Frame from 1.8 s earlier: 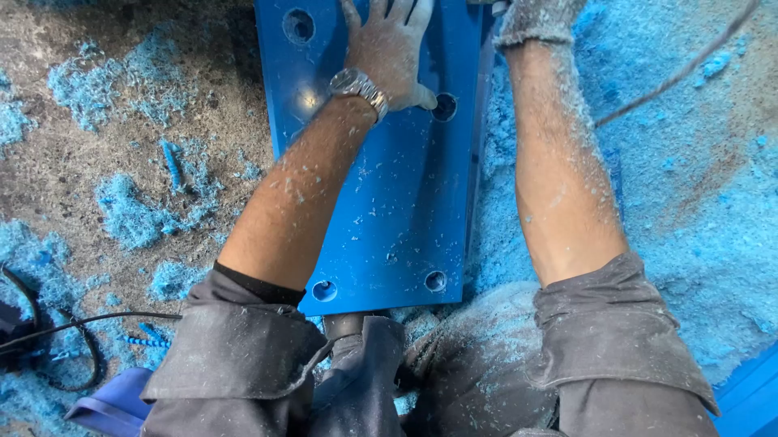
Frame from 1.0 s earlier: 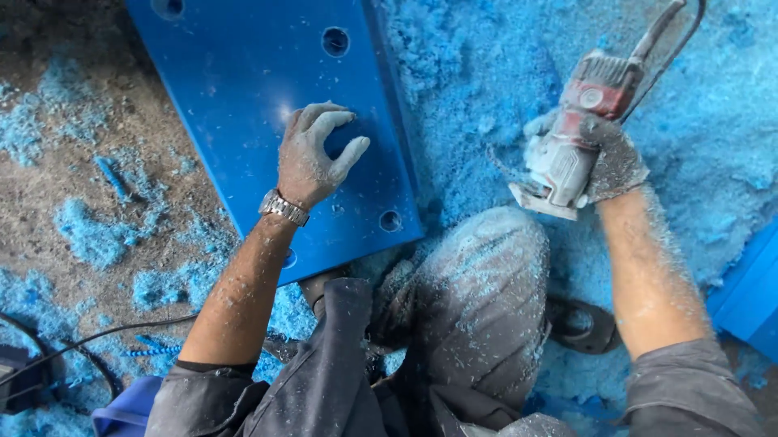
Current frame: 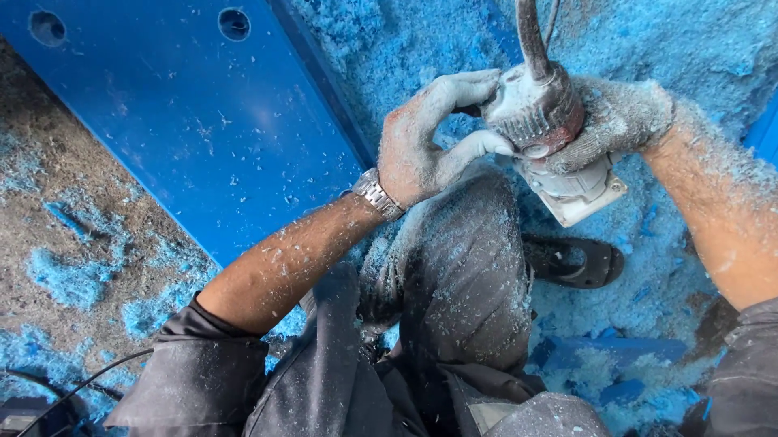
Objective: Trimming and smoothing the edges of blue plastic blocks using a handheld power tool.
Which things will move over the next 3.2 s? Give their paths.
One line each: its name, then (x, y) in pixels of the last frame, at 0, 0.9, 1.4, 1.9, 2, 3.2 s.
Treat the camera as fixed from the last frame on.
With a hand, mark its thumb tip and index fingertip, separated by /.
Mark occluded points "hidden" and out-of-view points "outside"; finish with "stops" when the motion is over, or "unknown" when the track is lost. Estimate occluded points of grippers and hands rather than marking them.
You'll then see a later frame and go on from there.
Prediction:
red and silver handheld trim router: (551, 140) (566, 147) (575, 154) stops
blue plastic block with four holes: (176, 79) (176, 79) (176, 79) (198, 114) (193, 120) outside
left hand: (501, 150)/(485, 90) (387, 163)/(371, 150) (237, 200)/(223, 199) (200, 280)/(207, 273) (187, 271)/(206, 272) outside/(5, 113)
right hand: (552, 172)/(514, 128) (567, 170)/(572, 145) (629, 107)/(640, 89) (358, 214)/(375, 168) (342, 210)/(368, 169) (143, 17)/(122, 21)

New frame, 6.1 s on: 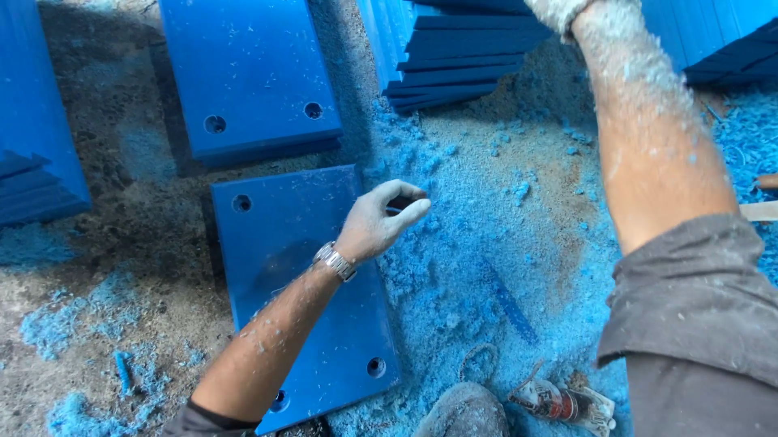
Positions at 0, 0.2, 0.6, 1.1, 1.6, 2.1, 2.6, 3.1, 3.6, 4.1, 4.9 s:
blue plastic block with four holes: hidden hidden (468, 63) (389, 230) (337, 307) (327, 293) (322, 290) (318, 301) (318, 307) (325, 306) (325, 306)
left hand: (427, 205)/(421, 197) (441, 149)/(439, 139) (405, 117)/(387, 98) (309, 320)/(285, 286) (232, 372)/(225, 359) (225, 347)/(207, 344) (207, 344)/(212, 354) (205, 360)/(206, 370) (337, 352)/(325, 338) (432, 351)/(429, 326) (431, 350)/(430, 327)

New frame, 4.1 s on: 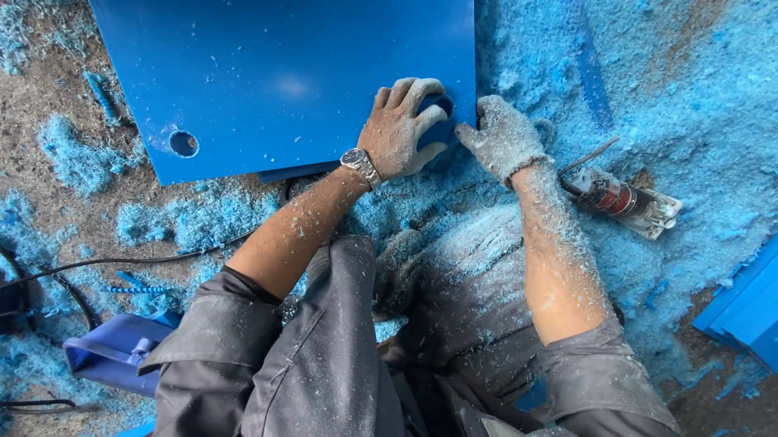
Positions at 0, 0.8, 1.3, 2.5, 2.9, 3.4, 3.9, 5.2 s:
left hand: (438, 148)/(442, 114) (437, 146)/(443, 115) (441, 128)/(440, 115) (438, 112)/(438, 107) (433, 101)/(437, 93) (439, 112)/(439, 96) (407, 138)/(415, 128) outside
right hand: (459, 129)/(476, 113) (457, 126)/(473, 106) (456, 125)/(473, 104) (458, 126)/(473, 99) (456, 130)/(475, 91) (454, 130)/(470, 105) (453, 125)/(470, 101) (439, 73)/(469, 67)

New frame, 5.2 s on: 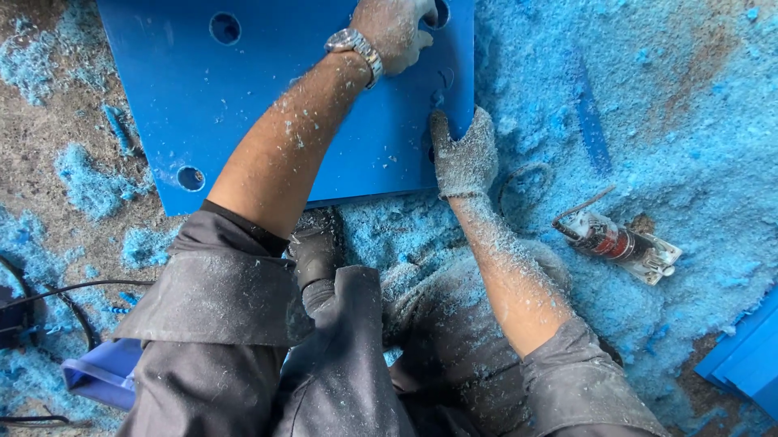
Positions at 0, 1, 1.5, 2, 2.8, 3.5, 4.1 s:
blue plastic block with four holes: (304, 91) (302, 89) (302, 89) (302, 89) (300, 88) (319, 99) (325, 97)
left hand: (427, 33)/(432, 8) (430, 14)/(432, 10) unknown
right hand: (435, 114)/(463, 109) (436, 116)/(469, 106) (437, 119)/(468, 108) (439, 118)/(474, 106) (436, 116)/(467, 105) (449, 119)/(486, 105) (453, 118)/(478, 109)

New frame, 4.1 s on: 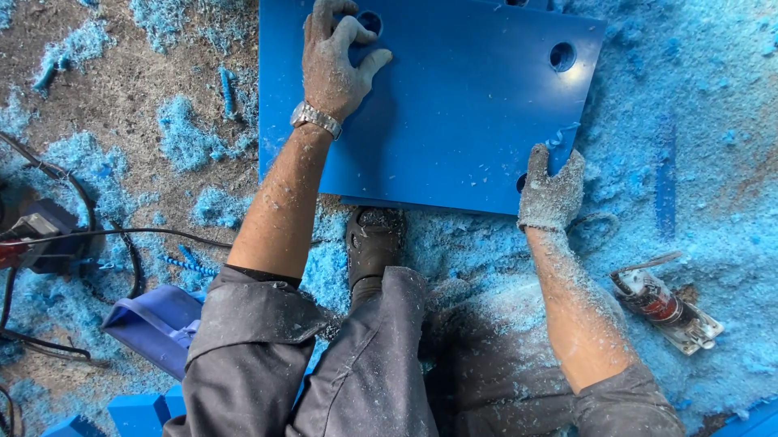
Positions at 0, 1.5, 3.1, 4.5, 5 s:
left hand: (385, 51)/(363, 39) outside/(329, 5) (364, 13)/(364, 14) (365, 41)/(365, 29) (262, 94)/(254, 94)

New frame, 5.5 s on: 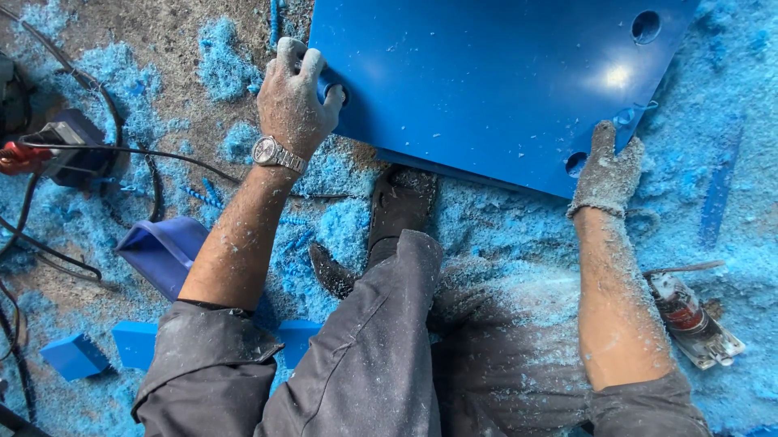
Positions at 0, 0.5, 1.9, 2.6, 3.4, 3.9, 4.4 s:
left hand: (338, 88)/(317, 69) (326, 89)/(315, 87) (318, 99)/(326, 101) (320, 92)/(337, 89) (329, 96)/(317, 75) (308, 83)/(309, 78) (310, 87)/(312, 83)
right hand: (603, 123)/(621, 124) (601, 129)/(623, 137) (600, 131)/(630, 140) (603, 133)/(622, 139) (595, 133)/(622, 140) (591, 123)/(630, 122) (451, 98)/(477, 66)

